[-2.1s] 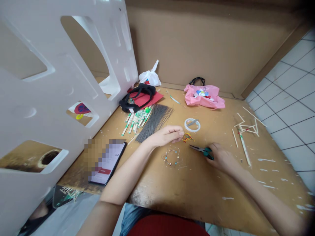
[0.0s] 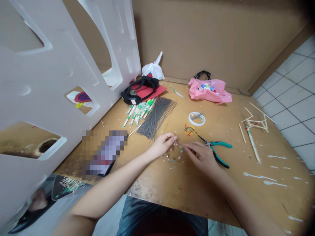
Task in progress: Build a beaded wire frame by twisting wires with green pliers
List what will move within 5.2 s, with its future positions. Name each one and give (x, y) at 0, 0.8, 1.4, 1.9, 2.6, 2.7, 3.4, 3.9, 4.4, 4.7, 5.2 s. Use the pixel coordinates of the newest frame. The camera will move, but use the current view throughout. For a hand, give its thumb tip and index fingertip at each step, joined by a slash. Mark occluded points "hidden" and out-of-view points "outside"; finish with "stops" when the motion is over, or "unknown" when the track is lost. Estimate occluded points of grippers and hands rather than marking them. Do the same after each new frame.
beaded wire frame: (174, 155) (176, 158) (177, 160) (178, 153) (184, 159) (184, 160) (185, 168) (187, 168) (186, 167) (185, 165) (182, 162)
left hand: (179, 137)/(176, 143) (178, 140)/(176, 144) (184, 146)/(181, 146) (181, 139)/(178, 140) (183, 143)/(182, 142) (183, 144)/(185, 144) (183, 156)/(186, 156) (184, 151)/(185, 152) (189, 147)/(185, 152) (188, 145)/(186, 152) (185, 142)/(183, 149)
right hand: (187, 148)/(182, 147) (185, 148)/(182, 150) (186, 145)/(184, 143) (184, 149)/(181, 149) (188, 148)/(187, 152) (188, 149)/(187, 153) (191, 159)/(186, 160) (189, 155)/(187, 160) (188, 154)/(186, 161) (187, 154)/(187, 162) (206, 152)/(205, 145)

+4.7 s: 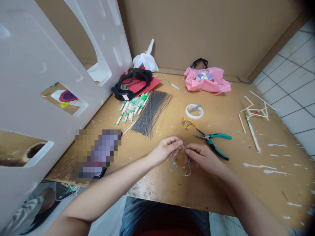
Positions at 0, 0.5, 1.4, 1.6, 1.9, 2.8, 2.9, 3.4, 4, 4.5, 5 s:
green-handled pliers: (212, 138) (211, 139) (222, 143) (212, 158) (207, 156) (207, 162) (206, 161) (205, 163) (206, 162) (195, 156) (194, 151)
beaded wire frame: (183, 161) (179, 158) (174, 164) (172, 160) (172, 160) (169, 172) (168, 172) (168, 173) (169, 168) (174, 158) (174, 157)
left hand: (184, 141)/(183, 148) (181, 138)/(179, 145) (180, 142)/(178, 149) (179, 142)/(175, 150) (179, 144)/(176, 151) (181, 152)/(176, 157) (181, 152)/(176, 157) (182, 155)/(177, 160) (181, 150)/(174, 155) (178, 137)/(177, 144) (178, 138)/(177, 144)
right hand: (185, 150)/(184, 158) (204, 146)/(203, 139) (224, 150)/(218, 142) (224, 163)/(214, 151) (216, 158)/(210, 149) (220, 169)/(203, 157) (219, 169)/(202, 157) (216, 170)/(201, 159) (218, 166)/(206, 154) (194, 165)/(185, 157) (194, 162)/(181, 153)

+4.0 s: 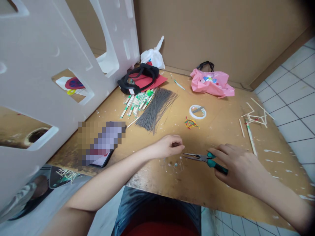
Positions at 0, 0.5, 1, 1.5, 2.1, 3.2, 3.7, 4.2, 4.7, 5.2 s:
green-handled pliers: (209, 160) (200, 153) (199, 148) (207, 150) (197, 151) (202, 151) (203, 154) (204, 155) (201, 154) (204, 153)
beaded wire frame: (173, 163) (179, 154) (178, 153) (177, 155) (179, 157) (180, 158) (181, 160) (181, 157) (180, 154) (180, 155)
left hand: (185, 147)/(179, 151) (184, 135)/(182, 142) (184, 136)/(182, 141) (183, 137)/(180, 142) (185, 137)/(183, 143) (184, 139)/(183, 142) (189, 140)/(181, 139) (184, 136)/(182, 140) (184, 132)/(182, 138) (186, 134)/(182, 139)
right hand: (219, 165)/(209, 153) (198, 162)/(188, 154) (197, 159)/(185, 150) (211, 162)/(199, 146) (194, 163)/(186, 151) (197, 161)/(190, 150) (199, 164)/(190, 153) (198, 165)/(191, 153) (197, 164)/(189, 152) (203, 162)/(195, 150)

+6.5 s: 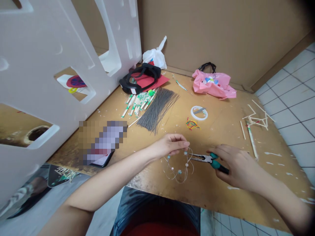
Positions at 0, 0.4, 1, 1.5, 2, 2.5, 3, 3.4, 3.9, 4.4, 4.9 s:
green-handled pliers: (212, 161) (212, 160) (210, 161) (209, 165) (209, 164) (209, 165) (210, 164) (207, 165) (207, 165) (206, 167) (204, 167)
right hand: (220, 166)/(208, 151) (219, 166)/(209, 152) (217, 168)/(209, 156) (216, 173)/(208, 168) (215, 172)/(206, 167) (213, 173)/(205, 166) (218, 174)/(208, 166) (215, 175)/(202, 165) (215, 174)/(204, 162) (212, 176)/(204, 169) (208, 175)/(206, 175)

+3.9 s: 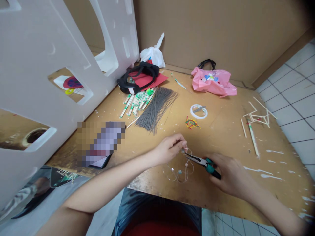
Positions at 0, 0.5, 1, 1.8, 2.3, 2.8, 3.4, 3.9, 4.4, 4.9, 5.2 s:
green-handled pliers: (207, 165) (206, 166) (203, 166) (205, 165) (209, 161) (211, 159) (212, 158) (213, 157) (207, 153) (203, 150) (205, 152)
beaded wire frame: (178, 166) (179, 164) (179, 162) (179, 163) (186, 153) (188, 152) (189, 153) (185, 150) (184, 152) (185, 153) (186, 153)
left hand: (188, 142)/(185, 150) (188, 141)/(185, 149) (186, 140)/(184, 147) (188, 138)/(184, 145) (186, 133)/(187, 135) (187, 136)/(186, 136) (188, 140)/(185, 139) (187, 138)/(184, 137) (188, 139)/(183, 140) (185, 143)/(184, 143) (187, 143)/(184, 143)
right hand: (215, 173)/(204, 162) (212, 176)/(204, 168) (208, 175)/(206, 175) (212, 175)/(207, 173) (212, 170)/(205, 166) (212, 166)/(205, 158) (213, 163)/(209, 156) (218, 164)/(211, 151) (208, 163)/(195, 150) (199, 158)/(191, 144) (201, 158)/(192, 145)

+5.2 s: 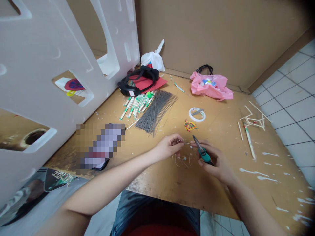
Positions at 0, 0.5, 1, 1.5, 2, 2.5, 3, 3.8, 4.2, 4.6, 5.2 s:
green-handled pliers: (203, 153) (204, 155) (201, 151) (200, 150) (202, 152) (202, 150) (216, 157) (206, 148) (210, 145) (207, 144) (204, 143)
beaded wire frame: (185, 155) (180, 149) (181, 149) (180, 149) (181, 149) (181, 149) (183, 146) (182, 146) (189, 148) (182, 145) (182, 144)
left hand: (186, 145)/(183, 145) (182, 140)/(179, 141) (182, 140)/(180, 141) (183, 139)/(179, 140) (184, 139)/(179, 141) (184, 138)/(180, 140) (182, 136)/(180, 138) (181, 135)/(178, 134) (184, 139)/(182, 145) (179, 133)/(179, 139) (180, 131)/(179, 134)
right hand: (199, 160)/(190, 146) (206, 162)/(203, 149) (202, 156)/(201, 146) (202, 152)/(202, 144) (204, 153)/(204, 146) (204, 153)/(205, 145) (209, 163)/(202, 152) (208, 151)/(194, 150) (211, 145)/(195, 143) (208, 150)/(205, 139) (201, 146)/(201, 138)

